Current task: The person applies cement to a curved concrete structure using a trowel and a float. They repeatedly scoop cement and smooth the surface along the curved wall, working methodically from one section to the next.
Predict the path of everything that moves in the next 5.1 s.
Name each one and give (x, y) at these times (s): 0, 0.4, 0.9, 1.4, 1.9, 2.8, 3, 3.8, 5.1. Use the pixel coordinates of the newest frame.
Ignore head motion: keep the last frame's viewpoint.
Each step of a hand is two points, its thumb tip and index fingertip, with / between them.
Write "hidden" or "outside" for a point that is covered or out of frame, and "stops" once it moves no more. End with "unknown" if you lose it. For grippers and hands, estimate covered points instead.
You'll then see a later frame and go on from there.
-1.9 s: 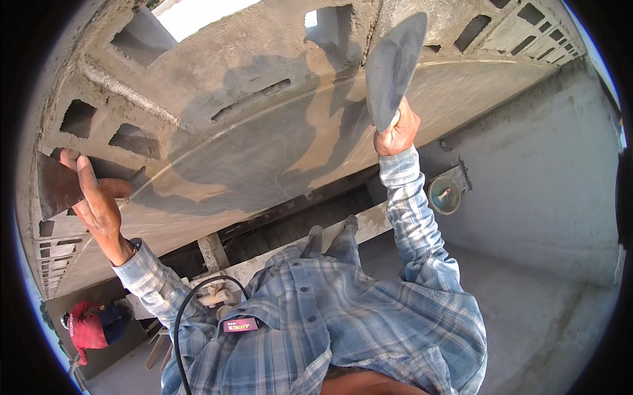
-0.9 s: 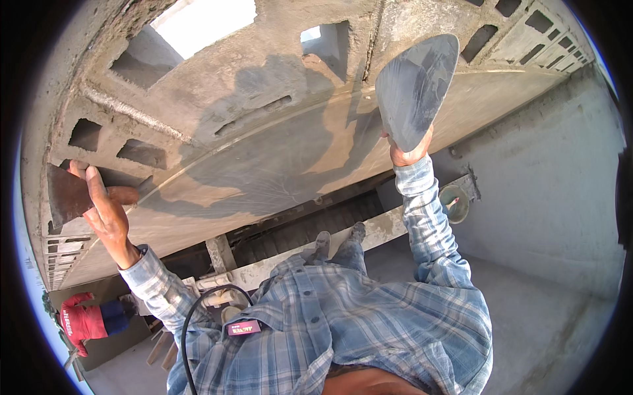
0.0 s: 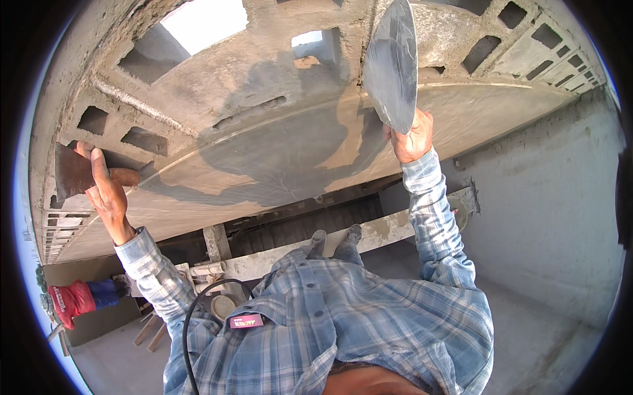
pointed steel trowel with pale wooden handle: (393, 73) (417, 69) (408, 118) (386, 93) (394, 103) (416, 113) (411, 112) (438, 117) (445, 23)
small rectangular metal float with brown handle: (79, 173) (82, 170) (79, 169) (80, 171) (80, 172) (79, 166) (78, 169) (86, 165) (98, 145)
left hand: (95, 152)/(90, 141) (97, 152)/(85, 143) (93, 152)/(84, 140) (95, 150)/(84, 140) (95, 151)/(84, 143) (97, 145)/(86, 137) (95, 149)/(84, 141) (101, 148)/(91, 137) (113, 139)/(103, 125)
right hand: (388, 116)/(386, 118) (398, 113)/(394, 114) (384, 129)/(384, 126) (375, 132)/(381, 127) (372, 133)/(378, 126) (390, 126)/(394, 122) (383, 130)/(393, 122) (405, 143)/(393, 137) (416, 92)/(413, 97)

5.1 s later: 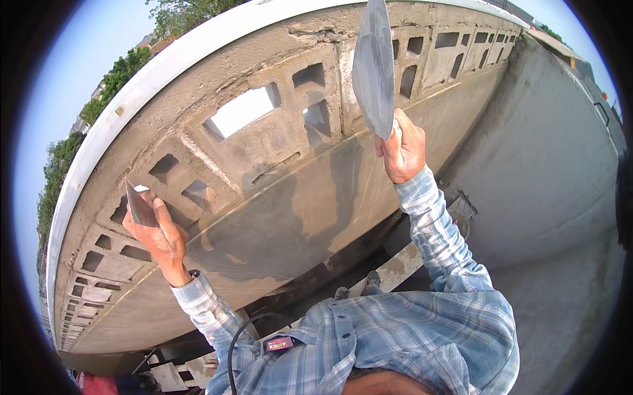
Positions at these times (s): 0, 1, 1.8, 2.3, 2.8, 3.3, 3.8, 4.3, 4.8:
pointed steel trowel with pale wooden handle: (376, 75) (369, 80) (355, 73) (342, 68) (339, 75) (366, 79) (378, 102) (366, 66) (382, 69)
left hand: (158, 203)/(145, 192) (159, 196)/(152, 185) stops
right hand: (375, 122)/(375, 128) (367, 94)/(342, 92) (354, 79)/(333, 79) (346, 75)/(321, 82) (343, 82)/(312, 89) (367, 90)/(338, 85) (379, 111)/(361, 112) (366, 75)/(346, 79) (362, 60)/(338, 67)

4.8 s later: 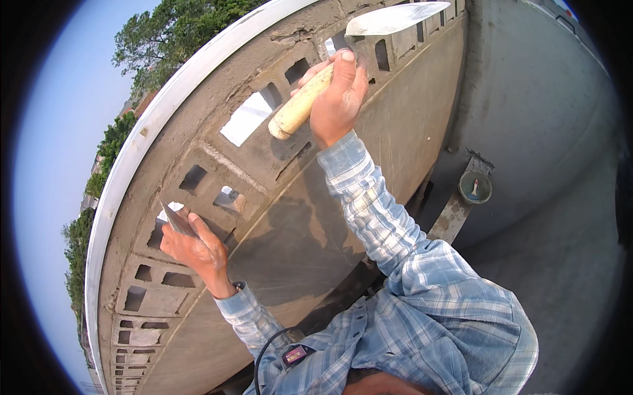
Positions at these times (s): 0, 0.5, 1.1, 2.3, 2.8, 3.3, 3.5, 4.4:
pointed steel trowel with pale wooden handle: (349, 47) (325, 47) (339, 44) (318, 51) (320, 46) (337, 37) (361, 33) (347, 35)
right hand: (330, 45)/(314, 58) (336, 53)/(316, 63) (341, 41)/(325, 53) (328, 43)/(312, 60) (345, 43)/(321, 57) (352, 31)/(333, 46) (366, 31)/(344, 42) (360, 20)/(341, 35)

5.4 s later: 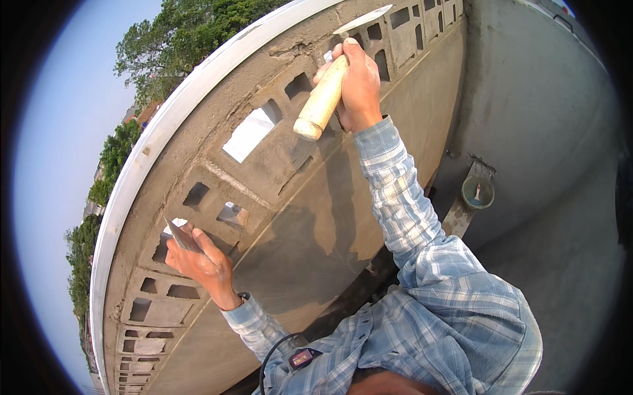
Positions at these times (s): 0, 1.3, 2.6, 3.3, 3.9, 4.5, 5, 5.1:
pointed steel trowel with pale wooden handle: (342, 51) (348, 49) (383, 35) (370, 38) (398, 33) (416, 24) (383, 28) (390, 30)
small rectangular metal float with brown handle: (182, 237) (181, 239) (182, 241) (181, 241) (180, 241) (178, 250) (178, 246) (175, 252)
left hand: (195, 231)/(188, 224) (195, 230)/(187, 224) (195, 229)/(186, 224) (194, 231)/(186, 227) (194, 233)/(187, 228) (192, 239)/(177, 237) stops
right hand: (355, 35)/(336, 52) (365, 37)/(340, 53) (388, 28)/(364, 39) (388, 29)/(366, 41) (396, 25)/(372, 34) (434, 23)/(403, 28) (403, 22)/(383, 30) (412, 19)/(388, 28)

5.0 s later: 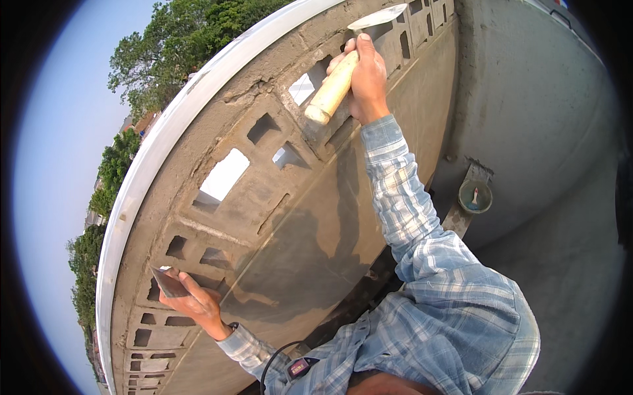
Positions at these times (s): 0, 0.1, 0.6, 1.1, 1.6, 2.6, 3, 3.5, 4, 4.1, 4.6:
pointed steel trowel with pale wooden handle: (354, 47) (361, 49) (351, 49) (354, 48) (407, 46) (360, 45) (369, 48) (391, 49) (390, 53) (343, 55) (353, 54)
right hand: (377, 37)/(354, 49) (386, 33)/(359, 47) (378, 36)/(355, 50) (375, 36)/(353, 49) (386, 31)/(360, 42) (392, 33)/(361, 44) (366, 33)/(344, 49) (379, 37)/(352, 50) (372, 40)/(345, 55) (366, 42)/(341, 58) (366, 39)/(346, 55)

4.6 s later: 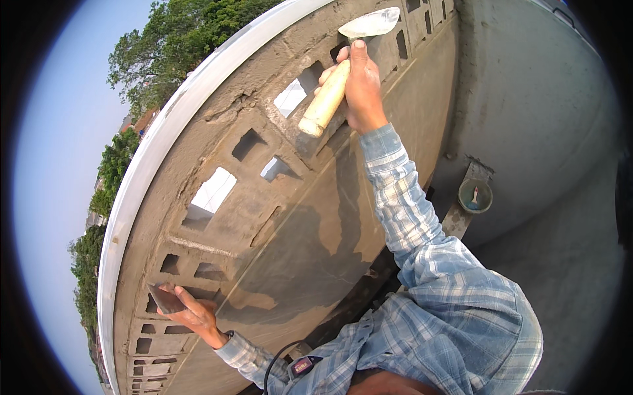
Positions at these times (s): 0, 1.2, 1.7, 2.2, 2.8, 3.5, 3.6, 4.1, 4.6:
pointed steel trowel with pale wooden handle: (348, 56) (382, 51) (344, 54) (354, 55) (320, 76) (306, 95) (303, 99) (316, 82) (295, 148)
left hand: (177, 287)/(161, 285) (177, 287)/(161, 285) (178, 286)/(161, 285) (178, 288)/(161, 285) (180, 288)/(165, 285) (180, 285)/(170, 280) (180, 285)/(172, 280) (180, 283)/(174, 278) (179, 282)/(172, 274)
right hand: (362, 40)/(341, 58) (378, 40)/(350, 53) (365, 36)/(340, 56) (362, 40)/(338, 58) (348, 58)/(317, 81) (325, 81)/(296, 105) (318, 83)/(293, 106) (325, 65)/(305, 90) (321, 134)/(291, 150)

